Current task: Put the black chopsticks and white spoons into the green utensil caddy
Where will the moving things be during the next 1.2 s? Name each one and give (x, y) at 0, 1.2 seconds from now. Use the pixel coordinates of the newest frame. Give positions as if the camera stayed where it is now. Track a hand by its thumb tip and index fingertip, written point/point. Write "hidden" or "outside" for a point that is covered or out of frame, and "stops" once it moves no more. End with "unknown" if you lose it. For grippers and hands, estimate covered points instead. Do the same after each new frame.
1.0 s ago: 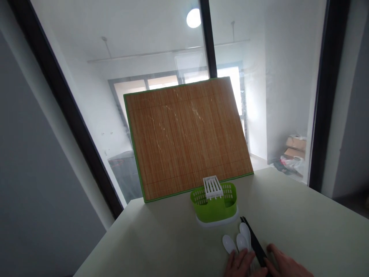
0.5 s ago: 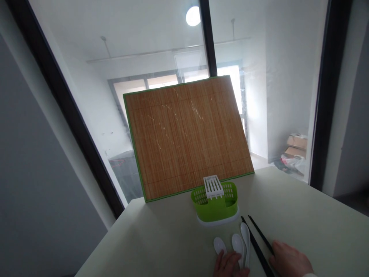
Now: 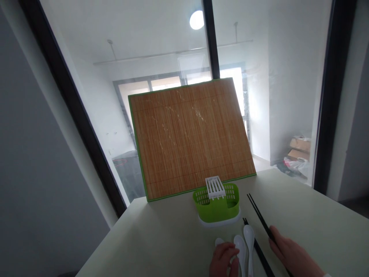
left hand: (236, 256)/(240, 250) (267, 226)/(267, 225)

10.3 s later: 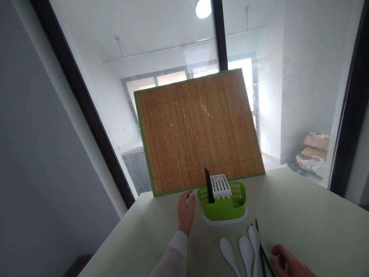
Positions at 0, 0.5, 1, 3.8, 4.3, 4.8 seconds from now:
pair of black chopsticks: (263, 251) (278, 244) (289, 240) (204, 184) (206, 185) (206, 186)
left hand: (193, 196)/(191, 191) (199, 212)/(200, 208) (221, 226)/(224, 222) (205, 182)/(204, 185) (206, 183)/(205, 182) (193, 210)/(191, 204)

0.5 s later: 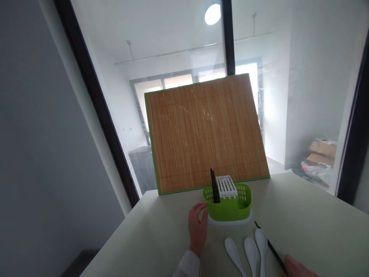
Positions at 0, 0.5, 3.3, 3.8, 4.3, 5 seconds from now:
pair of black chopsticks: (283, 246) (294, 243) (209, 184) (211, 185) stops
white spoon: (262, 249) (262, 249) (262, 249) (262, 249) (262, 249) (270, 246)
left hand: (205, 210)/(206, 207) (228, 224)/(230, 220) (211, 183)/(209, 185) (212, 183)/(210, 182) (200, 208)/(197, 202) (223, 242)/(222, 237)

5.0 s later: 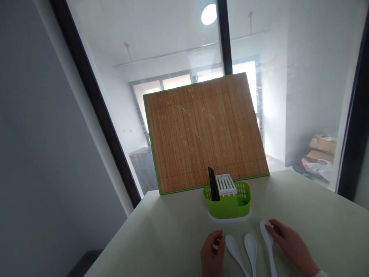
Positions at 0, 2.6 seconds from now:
white spoon: (269, 242) (209, 191)
left hand: (223, 238)/(222, 234) (199, 188)/(195, 184)
right hand: (267, 226)/(267, 228) (256, 246)/(256, 240)

